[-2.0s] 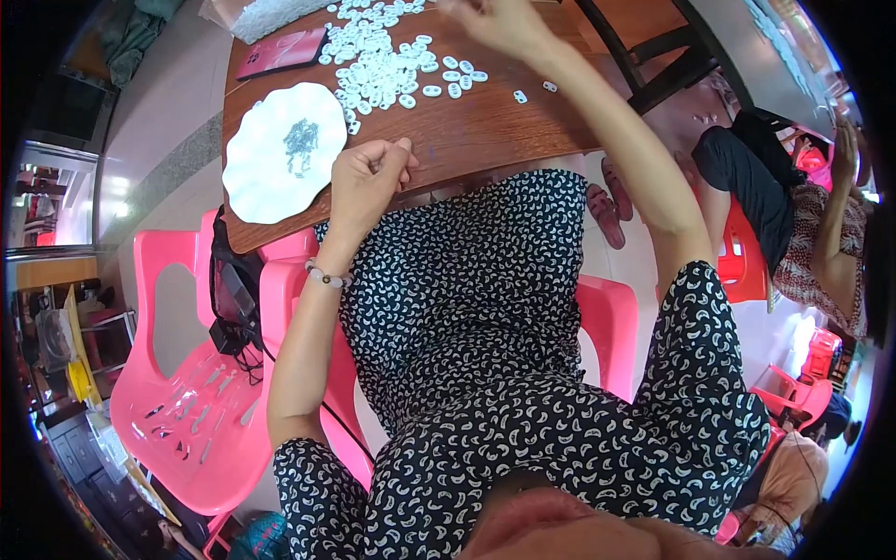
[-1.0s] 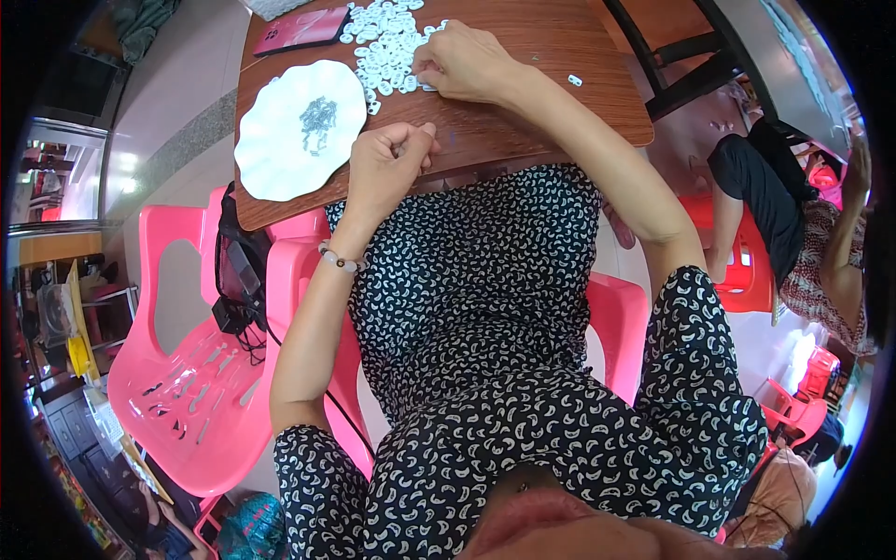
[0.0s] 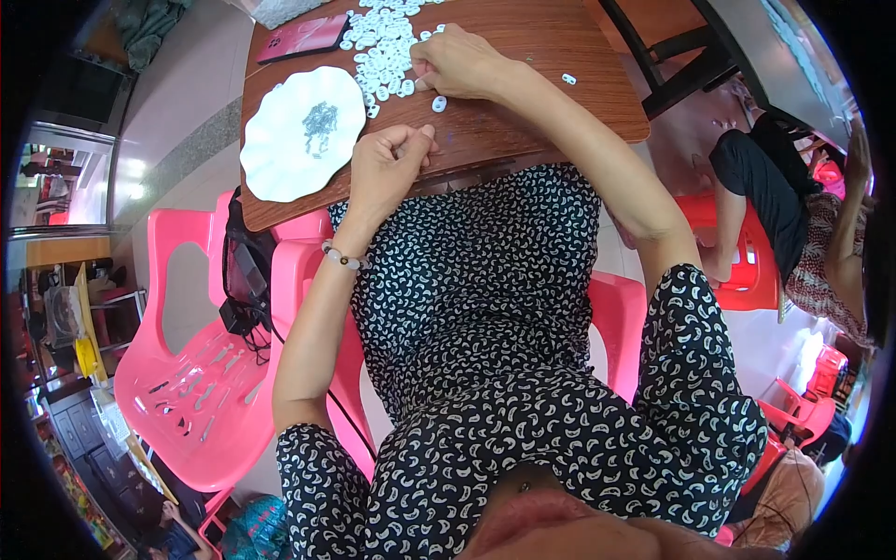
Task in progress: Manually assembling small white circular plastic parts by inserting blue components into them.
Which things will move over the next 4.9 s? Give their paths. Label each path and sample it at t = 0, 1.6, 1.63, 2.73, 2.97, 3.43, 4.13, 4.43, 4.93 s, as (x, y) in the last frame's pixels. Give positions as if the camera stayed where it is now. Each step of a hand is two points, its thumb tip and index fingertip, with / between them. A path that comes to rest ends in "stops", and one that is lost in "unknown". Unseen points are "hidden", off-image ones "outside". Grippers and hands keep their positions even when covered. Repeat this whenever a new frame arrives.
white oval plastic part: (421, 84) hidden hidden (412, 152) (420, 144) (423, 146) (422, 149) stops
left hand: (431, 130)/(434, 153) (298, 121)/(304, 138) (302, 119)/(311, 139) (402, 149)/(415, 161) (403, 148)/(412, 156) (407, 150)/(415, 160) (410, 153)/(417, 159) stops
right hand: (423, 83)/(433, 72) (432, 134)/(430, 124) (424, 132)/(420, 122) (428, 151)/(419, 143) (432, 143)/(425, 135) (432, 148)/(434, 150) (430, 150)/(434, 153) stops

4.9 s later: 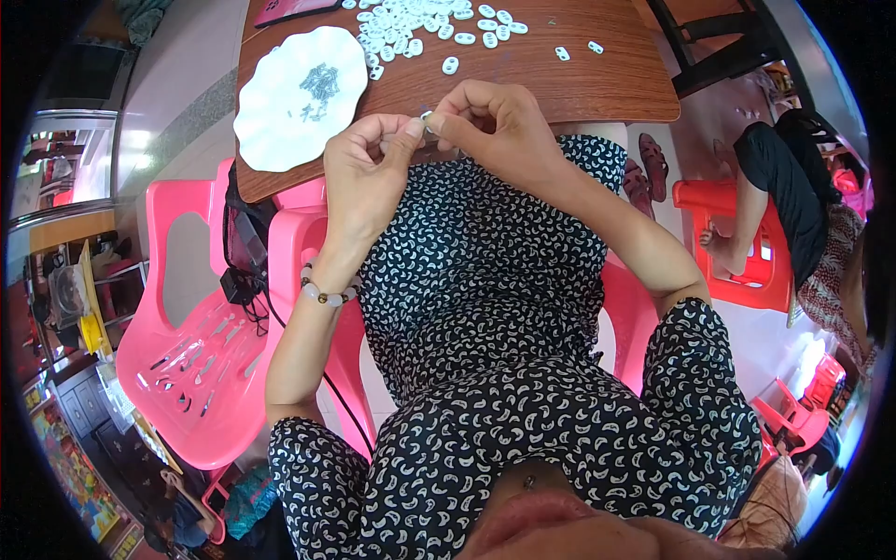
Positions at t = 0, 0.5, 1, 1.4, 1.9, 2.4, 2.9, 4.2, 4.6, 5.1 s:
white oval plastic part: (427, 119) (433, 105) (427, 116) (461, 74) (530, 67) (510, 80) (505, 87) (568, 51) (560, 47) (537, 83)
white oval plastic cover: hidden hidden hidden hidden hidden hidden hidden (478, 40) (468, 54) (414, 110)
tiny blue-gray metal pin: hidden (422, 112) (456, 93) (484, 80) (517, 66) hidden hidden (555, 50) (546, 46) hidden
left hand: (419, 124)/(422, 131) (404, 108)/(424, 123) (419, 120)/(423, 124) (426, 93)/(431, 87) (447, 63)/(454, 63) (493, 76)/(495, 87) (497, 85)/(498, 94) (480, 48)/(472, 41) (458, 47)/(471, 47) (394, 102)/(415, 104)
right hand: (436, 122)/(441, 124) (441, 108)/(442, 114) (437, 119)/(439, 123) (470, 77)/(465, 85) (537, 70)/(529, 76) (520, 83)/(515, 90) (516, 89)/(510, 96) (581, 54)/(569, 55) (574, 53)/(564, 55) (553, 89)/(540, 94)

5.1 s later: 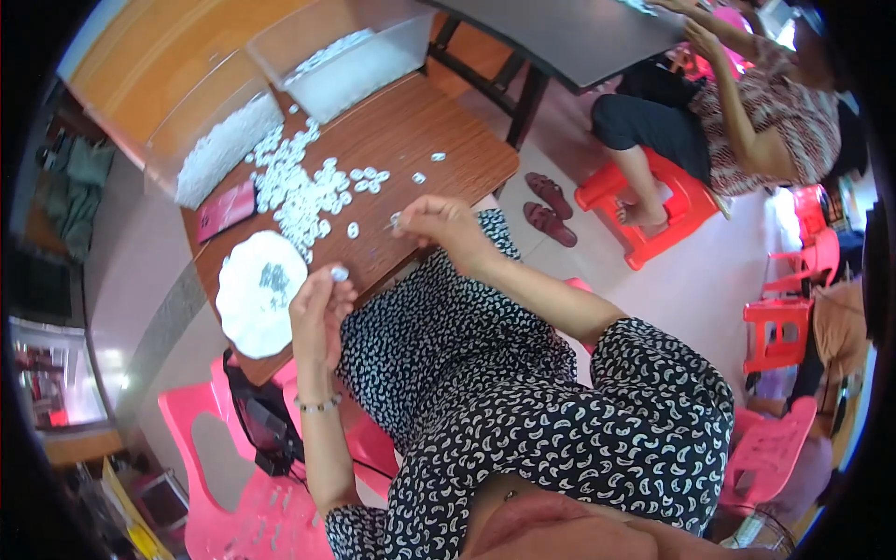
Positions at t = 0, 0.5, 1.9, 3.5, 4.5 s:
white oval plastic part: (396, 220) (387, 227) (364, 269) (354, 306) (344, 294)
white oval plastic cover: (339, 273) (345, 295) (341, 295) (333, 310) (349, 308)
tiny blue-gray metal pin: hidden hidden (355, 271) (346, 308) (336, 296)
left hand: (325, 275)/(338, 268) (342, 300)/(343, 284) (340, 304)/(334, 282) (324, 321)/(331, 308) (336, 310)/(341, 303)
right hand: (406, 219)/(402, 225) (397, 226)/(394, 231) (371, 267)/(367, 268) (357, 301)/(359, 305) (349, 297)/(352, 294)

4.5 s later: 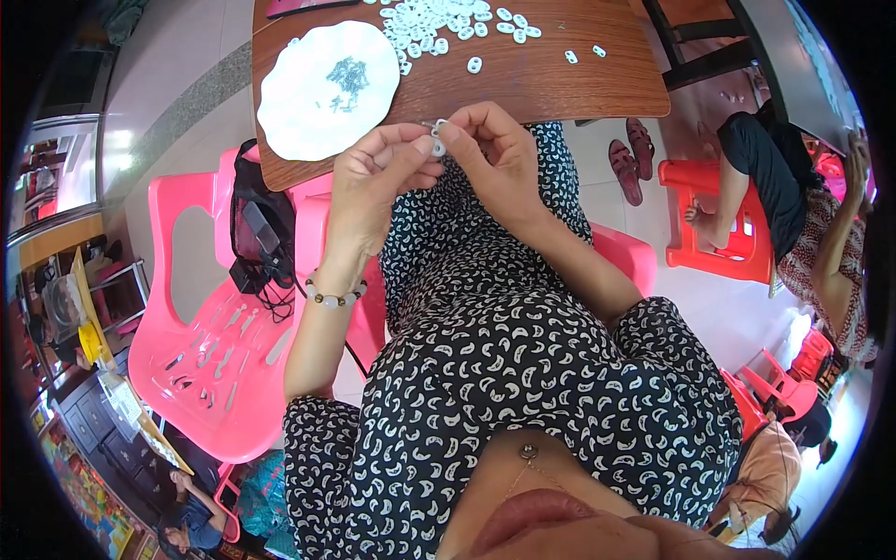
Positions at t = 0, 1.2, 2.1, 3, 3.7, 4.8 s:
white oval plastic part: (440, 127) (445, 144) (442, 146) (464, 160) (468, 161) (481, 161)
white oval plastic cover: (437, 146) (420, 133) (434, 142) (454, 154) (460, 155) (471, 157)
tiny blue-gray metal pin: (427, 125) (435, 143) hidden hidden hidden hidden
left hand: (421, 141)/(426, 136) (405, 134)/(418, 129) (420, 142)/(428, 134) (429, 152)/(448, 154) (443, 157)/(461, 161) (449, 156)/(468, 169)
right hand: (445, 133)/(448, 132) (452, 142)/(455, 147) (446, 153)/(450, 147) (465, 165)/(443, 138) (467, 170)/(447, 145) (488, 168)/(453, 151)

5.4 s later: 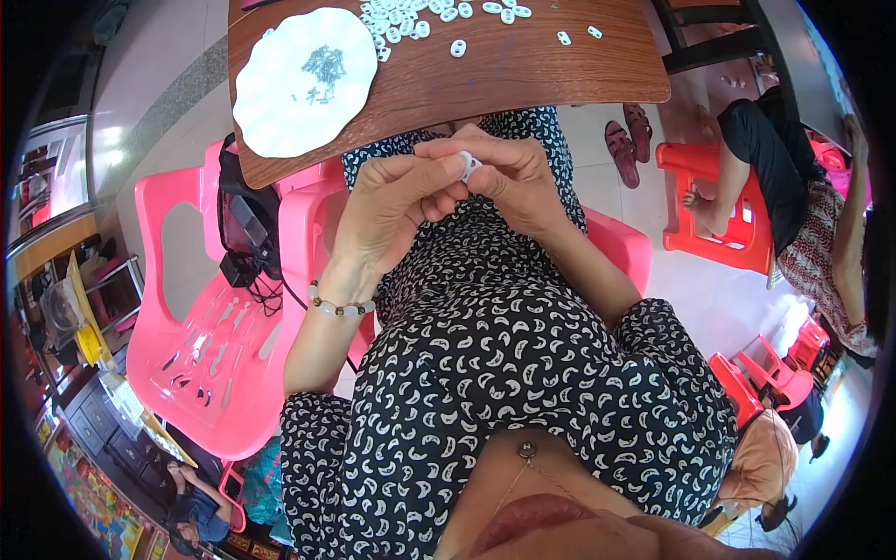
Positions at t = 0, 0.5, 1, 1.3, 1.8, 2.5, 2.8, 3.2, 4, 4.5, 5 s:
white oval plastic part: (473, 165) (479, 176) (471, 163) (445, 146) (474, 118) (491, 97) (515, 81) (510, 78) hidden hidden hidden
white oval plastic cover: (466, 164) (472, 174) (468, 162) (441, 145) (470, 118) (487, 96) (512, 81) (508, 78) hidden hidden hidden
left hand: (444, 162)/(457, 168) (449, 172)/(461, 177) (447, 170)/(461, 170) (417, 145)/(441, 155) (447, 112)/(471, 129) (469, 83)/(488, 108) (497, 72)/(510, 98) (491, 65)/(507, 96) (455, 78)/(451, 105) (451, 85)/(448, 110) (447, 86)/(445, 111)
right hand: (470, 178)/(433, 148) (475, 190)/(441, 160) (472, 178)/(440, 161) (456, 151)/(418, 128) (499, 115)/(446, 99) (504, 102)/(472, 77) (525, 87)/(493, 67) (522, 82)/(495, 62) unknown

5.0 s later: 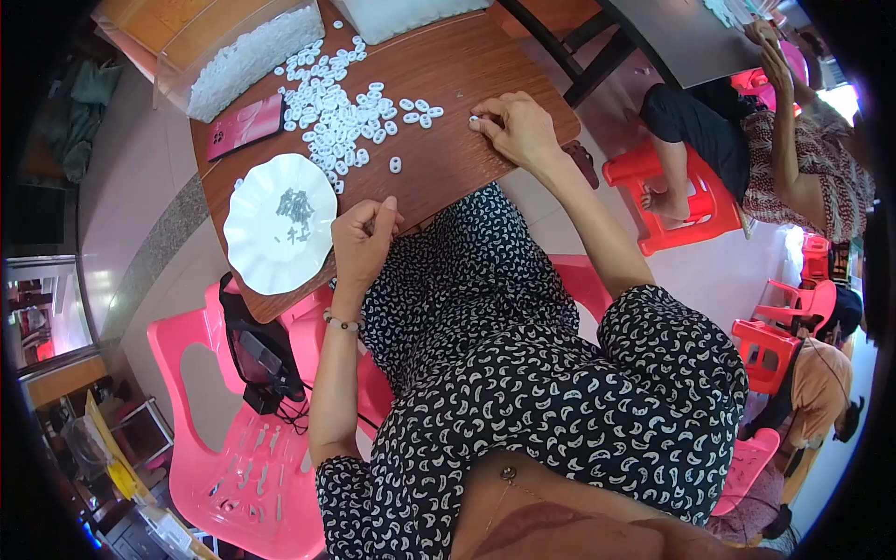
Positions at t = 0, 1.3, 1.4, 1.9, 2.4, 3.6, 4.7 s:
white oval plastic part: (475, 120) (470, 131) (458, 147) (437, 185) (424, 201) (381, 227) (396, 220)
left hand: (392, 201)/(398, 221) (297, 227)/(294, 224) (276, 236)/(271, 232) (278, 241)/(277, 236) (283, 233)/(281, 233) (375, 230)/(378, 230) (384, 226)/(389, 226)
right hand: (477, 125)/(480, 112) (471, 135)/(476, 132) (463, 150)/(467, 147) (446, 181)/(446, 178) (433, 197)/(435, 193) (392, 223)/(390, 219) (405, 218)/(399, 212)

